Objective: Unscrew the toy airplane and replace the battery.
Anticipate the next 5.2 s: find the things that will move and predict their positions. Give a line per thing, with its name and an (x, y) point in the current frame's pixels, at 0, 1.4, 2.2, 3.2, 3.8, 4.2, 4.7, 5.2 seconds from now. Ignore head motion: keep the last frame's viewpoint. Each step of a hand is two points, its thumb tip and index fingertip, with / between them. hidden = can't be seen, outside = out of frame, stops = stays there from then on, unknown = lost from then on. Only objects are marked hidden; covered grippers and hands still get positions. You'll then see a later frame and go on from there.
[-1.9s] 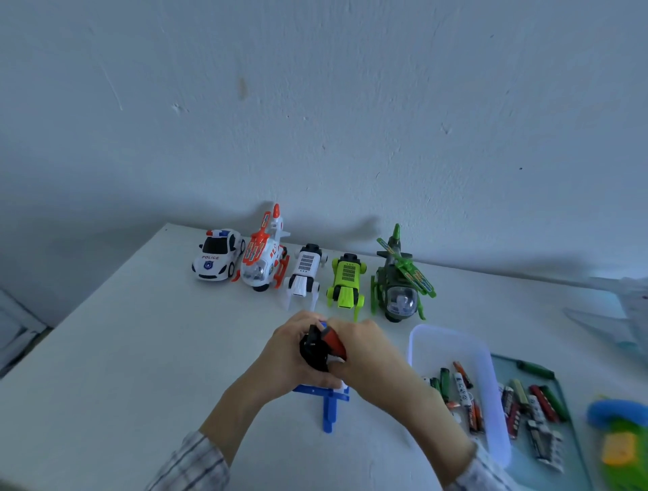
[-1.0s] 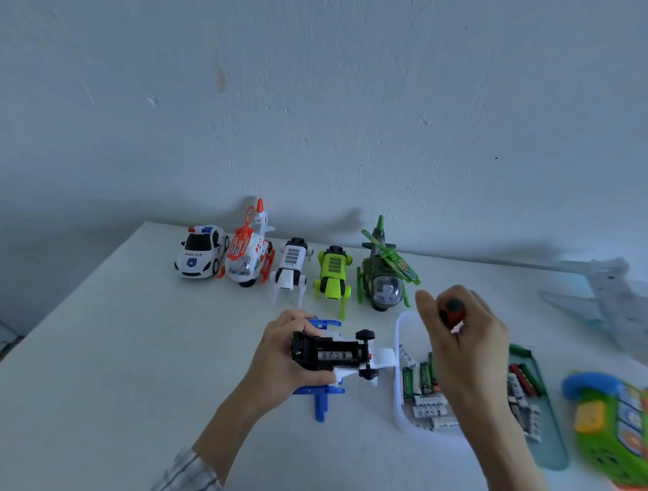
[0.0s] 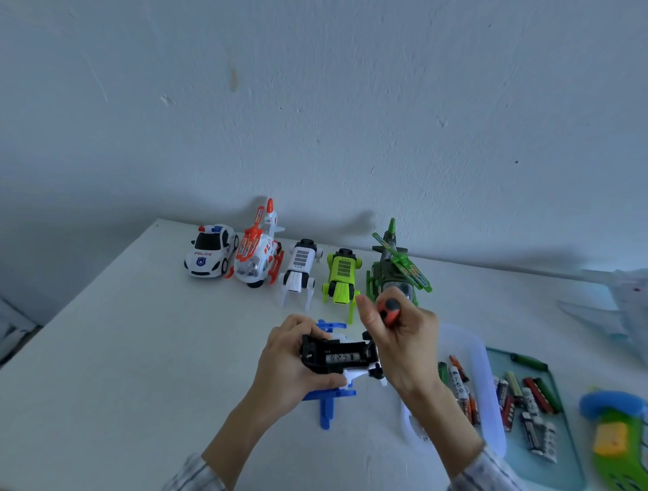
white and blue toy helicopter: (339, 360) (338, 355) (334, 361) (307, 380) (381, 425) (360, 427) (359, 425) (279, 400)
red-handled screwdriver: (389, 312) (349, 359) (430, 356) (375, 387) (403, 379) stops
pale green battery: (513, 384) (513, 384) (513, 384) (513, 384) (513, 384) (513, 384) (513, 384) (505, 373)
left hand: (349, 385)/(331, 344) (345, 377)/(327, 346) (345, 384)/(323, 353) (329, 410)/(294, 358) (395, 469)/(372, 407) (374, 468)/(348, 400) (377, 461)/(338, 387) (303, 413)/(273, 384)
right hand: (359, 293)/(386, 323) (365, 354)/(359, 347) (381, 334)/(385, 344) (356, 368)/(350, 352) (539, 416)/(523, 392) (531, 413)/(528, 399) (530, 394)/(534, 401) (524, 361)/(512, 355)

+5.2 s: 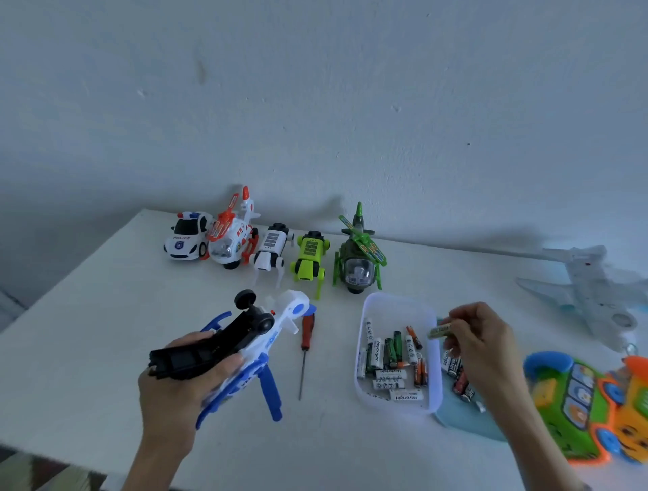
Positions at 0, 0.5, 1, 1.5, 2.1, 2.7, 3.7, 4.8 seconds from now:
white and blue toy helicopter: (231, 354) (220, 352) (274, 347) (283, 348) (284, 347) (287, 348) (298, 347) (282, 348)
pale green battery: (439, 331) (291, 385) (340, 350) (315, 346) (290, 341) (291, 344) (299, 343) (287, 344)
black battery with white lettering: hidden (449, 359) (449, 359) (449, 359) (449, 359) (449, 359) (464, 336) (289, 334)
left hand: (250, 364)/(228, 342) (241, 372)/(206, 342) (289, 375)/(270, 331) (303, 365)/(285, 327) (301, 363)/(282, 322) (303, 367)/(286, 327) (312, 378)/(290, 335) (300, 372)/(285, 333)
right hand: (457, 321)/(446, 316) (292, 367)/(300, 345) (350, 329)/(356, 341) (294, 340)/(304, 346) (313, 333)/(317, 344) (303, 337)/(308, 351) (446, 343)/(456, 326) (317, 357)/(315, 355)

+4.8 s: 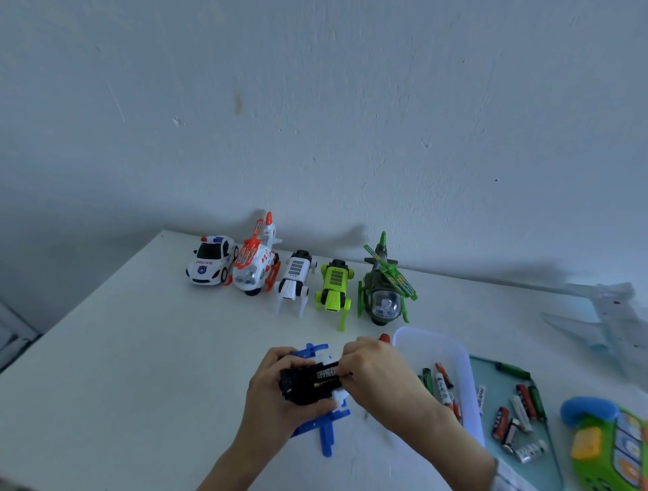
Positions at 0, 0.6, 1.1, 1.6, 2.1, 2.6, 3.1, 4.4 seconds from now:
white and blue toy helicopter: (318, 387) (329, 387) (345, 387) (344, 388) (330, 388) (322, 384) (320, 386) (331, 380)
black battery with white lettering: (327, 373) (337, 377) (354, 378) (348, 381) (339, 377) hidden hidden hidden
black and silver battery: (510, 434) (510, 434) (511, 423) (513, 411) (362, 358) hidden hidden hidden
left hand: (338, 415)/(319, 370) (349, 416)/(332, 358) (354, 420)/(336, 361) (353, 419)/(336, 375) (352, 415)/(332, 370) (348, 410)/(329, 367) (349, 406)/(326, 368) (343, 389)/(343, 364)
right hand: (352, 396)/(353, 396) (357, 385)/(358, 381) (503, 442)/(499, 402) (502, 416)/(499, 396) (351, 369)/(352, 345) (346, 388)/(323, 384) (346, 375)/(329, 380) (340, 394)/(355, 332)

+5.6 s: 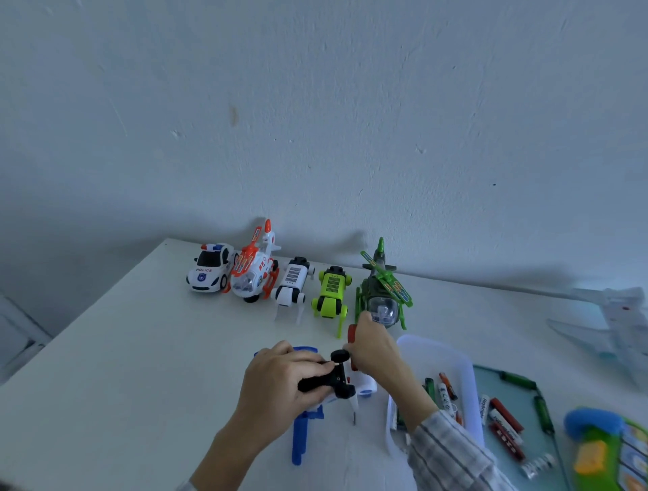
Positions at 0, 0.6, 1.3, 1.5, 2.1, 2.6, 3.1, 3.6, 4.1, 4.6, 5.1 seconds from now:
white and blue toy helicopter: (320, 385) (322, 384) (321, 382) (323, 381) (322, 380) (322, 374) (321, 374) (321, 374) (320, 376) (321, 383) (308, 376)
red-handled screwdriver: (352, 339) (379, 307) (363, 314) (349, 315) (343, 318) (357, 316) (360, 314) (356, 312) (349, 319) (353, 325) (461, 290)
left hand: (337, 384)/(337, 367) (335, 381)/(335, 364) (337, 382)/(336, 364) (338, 382)/(337, 363) (336, 380)/(334, 365) (339, 374)/(335, 355) (337, 371)/(332, 352) (336, 370)/(332, 352) (333, 372)/(332, 356) (329, 376)/(329, 367) (327, 372)/(322, 358)
right hand: (352, 343)/(359, 331) (364, 309)/(375, 312) (347, 320)/(357, 310) (333, 329)/(344, 300) (334, 329)/(338, 305) (339, 324)/(353, 308) (342, 323)/(353, 300) (343, 326)/(348, 303) (335, 328)/(348, 309) (339, 327)/(356, 319) (460, 252)/(463, 260)

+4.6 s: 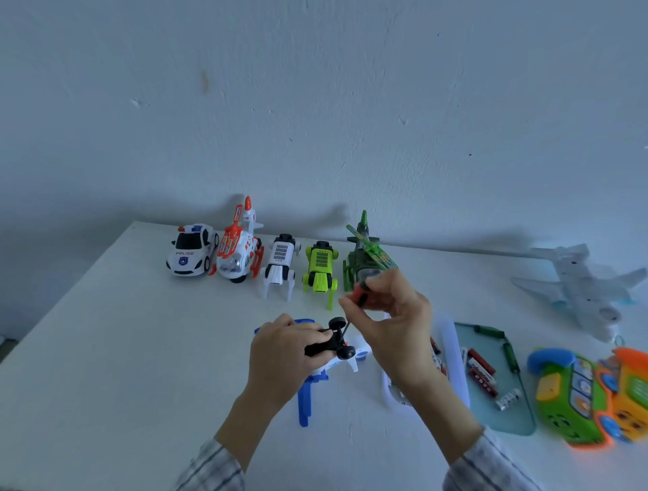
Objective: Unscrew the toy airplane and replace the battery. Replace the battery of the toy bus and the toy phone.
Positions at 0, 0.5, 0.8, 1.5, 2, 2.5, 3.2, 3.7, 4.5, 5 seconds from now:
white and blue toy helicopter: (322, 352) (310, 346) (373, 319) (436, 273) (427, 275) (423, 270) stops
red-handled screwdriver: (359, 298) (456, 258) (509, 298) (493, 283) (483, 287) (626, 332) (642, 348) (447, 369) (395, 288) (362, 290)
green and orange toy bus: (571, 397) (571, 397) (571, 397) (571, 397) (571, 397) (592, 391) (548, 345) (386, 345) (338, 342) (333, 337)
green battery cover: hidden hidden hidden hidden hidden hidden (574, 346) (403, 357) (324, 349) (319, 340)
left hand: (331, 346)/(330, 337) (335, 343)/(325, 329) (387, 284)/(374, 264) (447, 241)/(457, 259) (453, 266)/(451, 268) (614, 416)/(559, 356) (554, 336)/(506, 318) (393, 320)/(367, 313) (345, 372)/(329, 330) (358, 360)/(332, 314)
right hand: (343, 300)/(363, 292) (455, 223)/(458, 230) (492, 247)/(478, 266) (447, 254)/(463, 262) (445, 244)/(462, 267) (600, 345)/(611, 336) (594, 338)/(597, 336) (422, 357)/(410, 343) (381, 269)/(382, 286) (346, 275)/(356, 289)

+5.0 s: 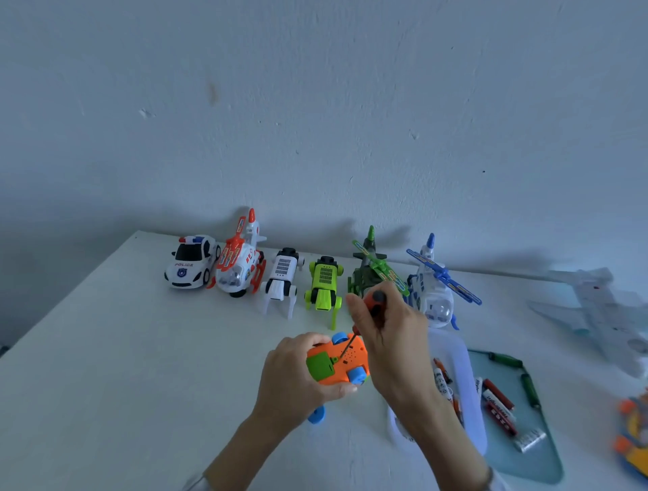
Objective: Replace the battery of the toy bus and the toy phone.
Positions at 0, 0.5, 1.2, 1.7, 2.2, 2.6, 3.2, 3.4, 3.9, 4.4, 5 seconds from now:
red-handled screwdriver: (369, 312) (395, 315) (405, 330) (369, 354) (368, 350) (383, 304) (363, 321) (395, 324) (427, 328) (335, 366) (428, 349)
green and orange toy bus: (335, 362) (323, 353) (315, 359) (302, 379) (303, 377) (321, 371) (324, 377) (331, 379) (338, 377) (321, 372) (344, 369)
green battery cover: (320, 365) (323, 367) (306, 363) (235, 358) (229, 381) stops
blue battery: hidden hidden hidden (303, 380) (307, 375) (320, 378) (325, 381) (326, 382) (331, 381) (371, 381) (423, 381)
blue battery: hidden hidden hidden (299, 370) (303, 366) (317, 367) (323, 369) (324, 370) (327, 370) (315, 369) (330, 367)
left hand: (363, 391)/(335, 337) (365, 381)/(336, 349) (341, 373)/(320, 353) (255, 353)/(240, 363) (331, 400)/(312, 340) (338, 394)/(323, 346) (344, 397)/(327, 348) (343, 398)/(329, 351) (341, 403)/(333, 355) (334, 404)/(317, 347) (343, 408)/(323, 357)
right hand: (350, 296)/(362, 310) (387, 291)/(390, 315) (368, 317)/(382, 339) (331, 358)/(355, 360) (334, 353)/(359, 356) (354, 277)/(375, 312) (338, 301)/(368, 331) (377, 300)/(388, 330) (398, 302)/(411, 324) (319, 365)/(334, 364) (420, 359)/(428, 353)

